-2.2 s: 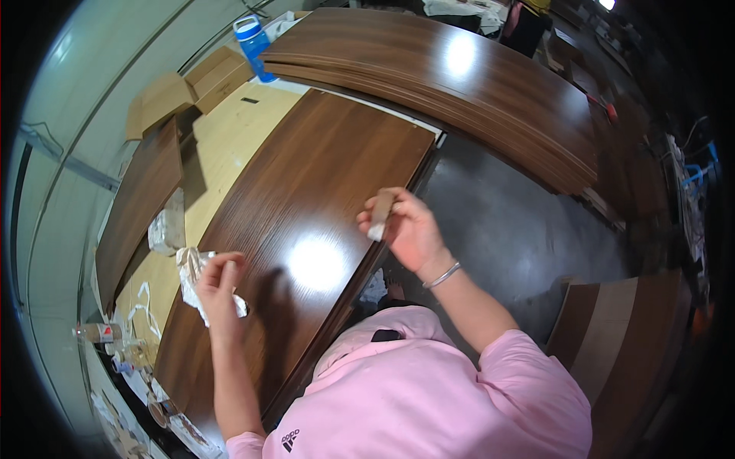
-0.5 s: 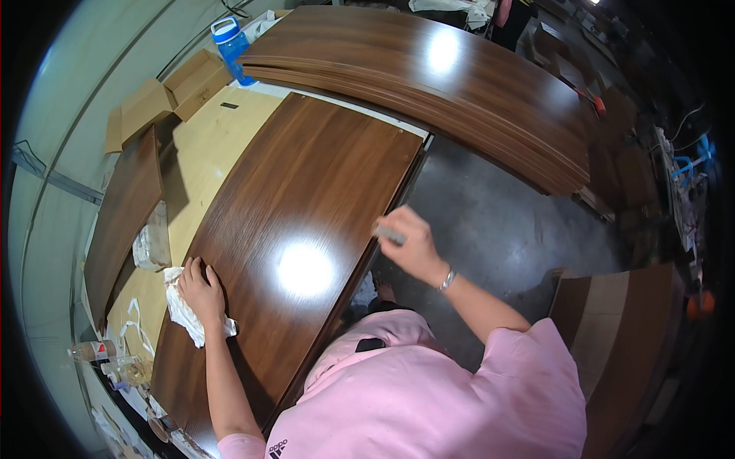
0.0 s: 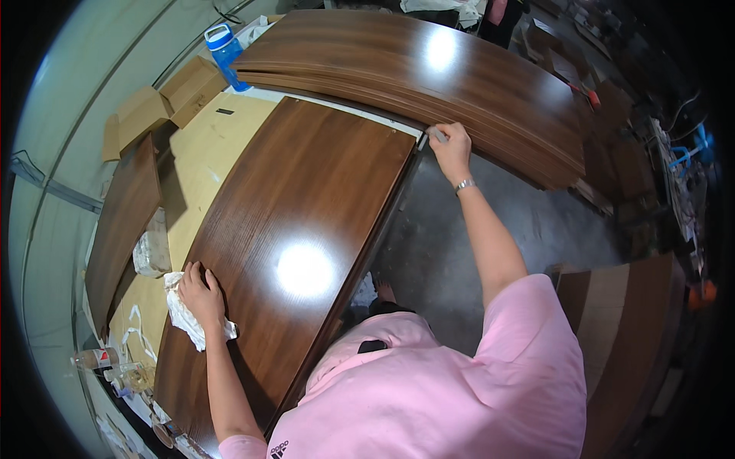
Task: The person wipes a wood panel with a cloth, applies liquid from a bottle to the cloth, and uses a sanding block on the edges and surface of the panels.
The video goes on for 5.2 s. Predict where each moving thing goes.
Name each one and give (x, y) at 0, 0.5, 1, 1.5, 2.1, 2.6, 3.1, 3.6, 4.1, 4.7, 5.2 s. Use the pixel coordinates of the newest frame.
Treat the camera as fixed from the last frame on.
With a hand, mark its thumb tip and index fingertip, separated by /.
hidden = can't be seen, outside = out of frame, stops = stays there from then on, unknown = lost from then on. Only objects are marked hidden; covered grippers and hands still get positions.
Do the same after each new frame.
stained white cloth: (187, 312) (214, 302) (375, 164) (384, 160) (390, 155) (365, 209) (297, 347) (325, 288) (388, 169) (377, 195) (352, 258)
small brown sanding block: (436, 135) (469, 259) (467, 274) (464, 285) (461, 282) (457, 292) (457, 334) (468, 319) (502, 309) hidden hidden
left hand: (206, 273)/(196, 264) (245, 311)/(225, 280) (389, 197)/(408, 169) (395, 193)/(403, 178) (401, 169)/(406, 146) (382, 207)/(380, 196) (315, 336)/(311, 325) (341, 274)/(335, 262) (398, 162)/(394, 154) (390, 187)/(385, 178) (363, 253)/(351, 226)
right hand: (432, 135)/(436, 128) (464, 260)/(467, 257) (466, 273)/(466, 271) (463, 283)/(462, 284) (461, 282)/(462, 283) (454, 294)/(456, 293) (453, 337)/(457, 333) (465, 320)/(468, 319) (500, 310)/(501, 310) (484, 294)/(486, 293) (489, 270)/(491, 268)

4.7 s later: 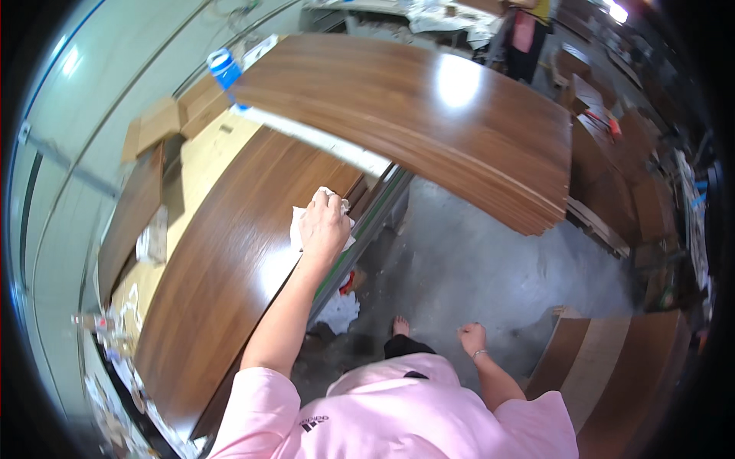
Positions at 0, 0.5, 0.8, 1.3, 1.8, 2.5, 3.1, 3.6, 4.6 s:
stained white cloth: (319, 224) (276, 278) (256, 312) (196, 391) (199, 379) (195, 384) (196, 390) (241, 334) (166, 404)
small brown sanding block: hidden hidden hidden hidden (214, 295) (218, 278) (219, 277) (222, 273) (152, 416)
left hand: (340, 216)/(336, 207) (295, 276)/(282, 250) (290, 309)/(274, 288) (208, 384)/(197, 377) (229, 372)/(202, 357) (210, 385)/(196, 366) (212, 391)/(193, 372) (269, 347)/(255, 322) (186, 395)/(163, 383)
right hand: (458, 332)/(461, 331) (468, 308)/(470, 306) (436, 291)/(437, 290) (434, 297)/(439, 295) (252, 267)/(248, 258) (243, 259)/(244, 253) (243, 257)/(245, 252) (245, 251)/(245, 246) (174, 378)/(167, 368)

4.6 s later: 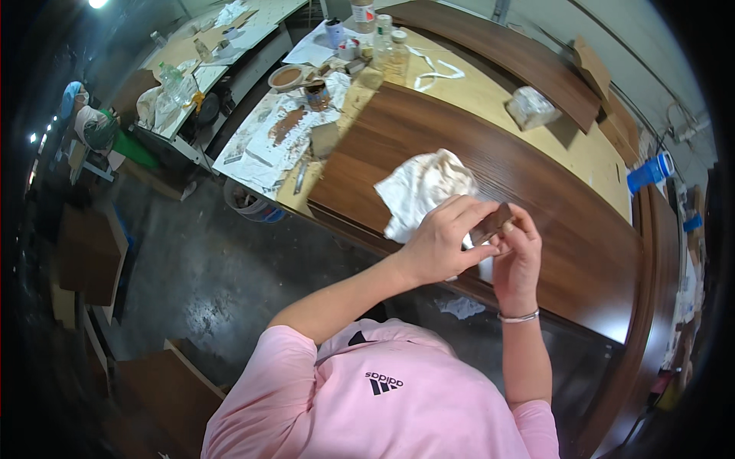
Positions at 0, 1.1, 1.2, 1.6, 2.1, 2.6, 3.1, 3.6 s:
stained white cloth: (425, 189) (451, 205) (472, 196) (503, 168) (498, 175) (526, 303) (508, 186) (521, 236)
small brown sanding block: (490, 225) (328, 143) stops
glossy brown wood panel: (494, 201) (494, 201) (494, 201) (522, 230) (529, 245) (547, 233) (547, 243) (519, 235)
left hand: (487, 250)/(494, 208) (477, 234)/(507, 200) (494, 214)/(518, 181) (528, 177)/(533, 150) (523, 179)/(526, 157) (530, 334)/(551, 337) (534, 180)/(534, 161) (488, 142)/(484, 132)
right hand: (505, 227)/(505, 207) (463, 285)/(500, 243) (465, 291)/(497, 246) (487, 302)/(523, 258) (495, 304)/(517, 270) (526, 347)/(564, 331) (516, 318)/(546, 289) (491, 225)/(511, 200)

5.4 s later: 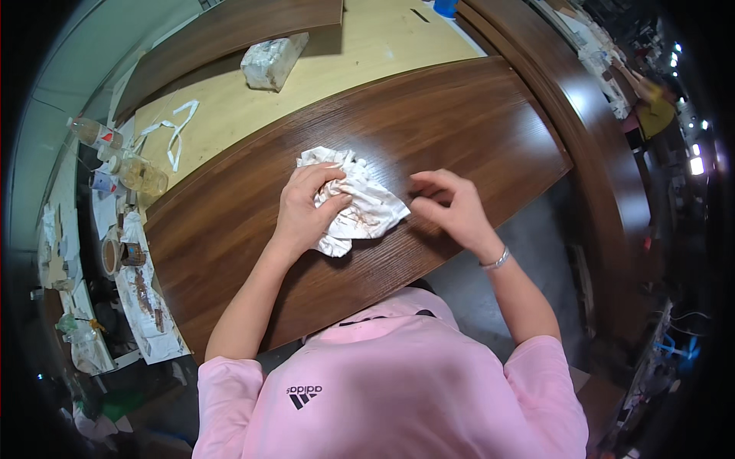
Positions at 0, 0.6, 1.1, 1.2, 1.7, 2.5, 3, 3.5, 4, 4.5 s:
stained white cloth: (348, 201) (372, 203) (311, 183) (301, 190) (265, 199) (198, 281) (187, 298) (187, 270) (199, 261) (200, 258)
clear bottle of yellowish liquid: (140, 176) (140, 176) (140, 176) (140, 176) (140, 176) (140, 176) (140, 173) (147, 213) (166, 177) (168, 169)
left hand: (341, 201)/(339, 179) (335, 211)/(331, 206) (204, 129)/(213, 133) (203, 129)/(212, 135) (199, 164)/(214, 173) (189, 304)/(179, 286) (173, 316)/(170, 292) (154, 253)/(144, 235) (159, 245)/(156, 224) (163, 247)/(157, 226)
right hand: (413, 205)/(413, 181) (400, 158)/(392, 159) (332, 155)/(334, 129) (331, 179)/(331, 163) (278, 141)/(255, 86) (177, 187)/(173, 174) (144, 187)/(142, 156) (174, 199)/(155, 188) (186, 165)/(168, 165) (186, 160)/(170, 160)

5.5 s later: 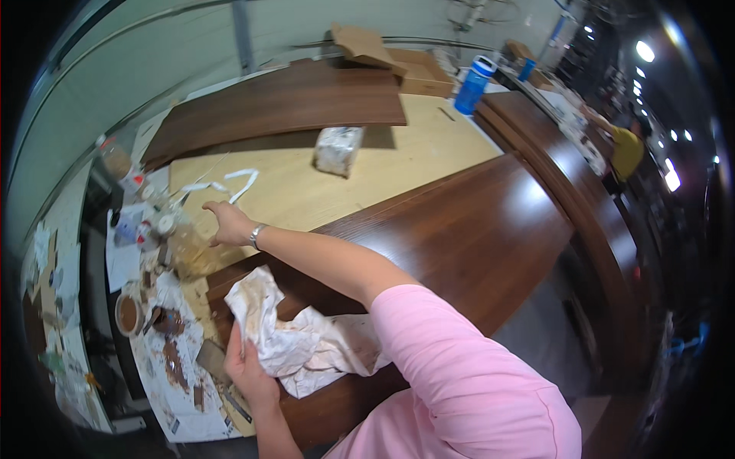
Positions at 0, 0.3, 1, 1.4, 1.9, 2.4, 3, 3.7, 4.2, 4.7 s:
stained white cloth: (296, 339) (262, 334) (401, 314) (435, 293) (447, 284) (427, 303) (300, 282) (365, 237) (428, 221) (361, 284)
left hand: (249, 340)/(240, 317) (211, 338)/(195, 310) (423, 352)/(442, 332) (462, 324)/(478, 309) (474, 314)/(487, 300) (457, 328)/(467, 306) (341, 286)/(336, 262) (420, 242)/(421, 216) (478, 240)/(481, 219) (397, 321)/(408, 294)
right hand: (211, 245)/(207, 209) (393, 192)/(398, 174) (508, 240)/(515, 227) (506, 244)/(513, 228) (502, 244)/(510, 228) (502, 243)/(509, 227) (508, 237)/(514, 226) (525, 227)/(522, 220) (534, 226)/(524, 223) (511, 243)/(516, 231)

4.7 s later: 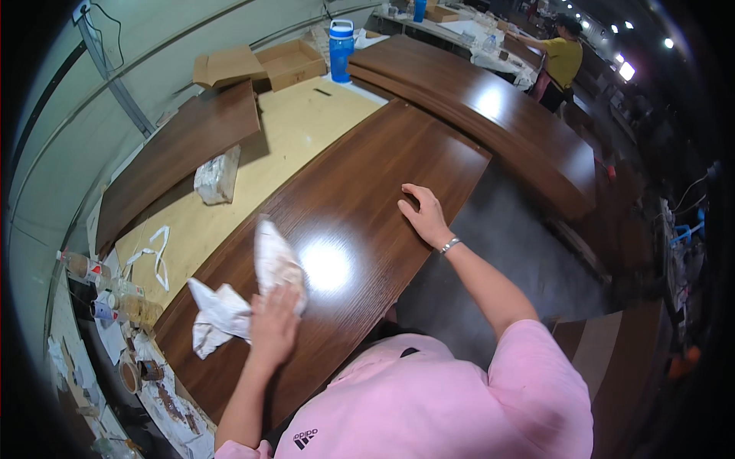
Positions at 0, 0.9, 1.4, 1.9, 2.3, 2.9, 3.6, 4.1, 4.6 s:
stained white cloth: (247, 296) (228, 244) (229, 248) (155, 404) (218, 430) (180, 411) (211, 410) (222, 425) (240, 437)
glossy brown wood panel: (324, 258) (345, 233) (351, 231) (327, 258) (242, 292) (213, 273) (270, 281) (292, 281) (315, 266)
left hand: (295, 319)/(295, 292) (277, 218)/(274, 201) (264, 229)/(268, 216) (123, 403)/(112, 389) (171, 409)/(150, 396) (136, 395)/(140, 392) (165, 378)/(170, 379) (177, 406)/(176, 407) (207, 421)/(214, 429)
right hand: (401, 202)/(407, 186) (393, 287)/(372, 273) (391, 291)/(374, 280) (410, 270)/(395, 263) (370, 184)/(363, 169) (331, 58)/(321, 49) (287, 156)/(306, 142) (299, 130)/(303, 123) (427, 125)/(443, 122)

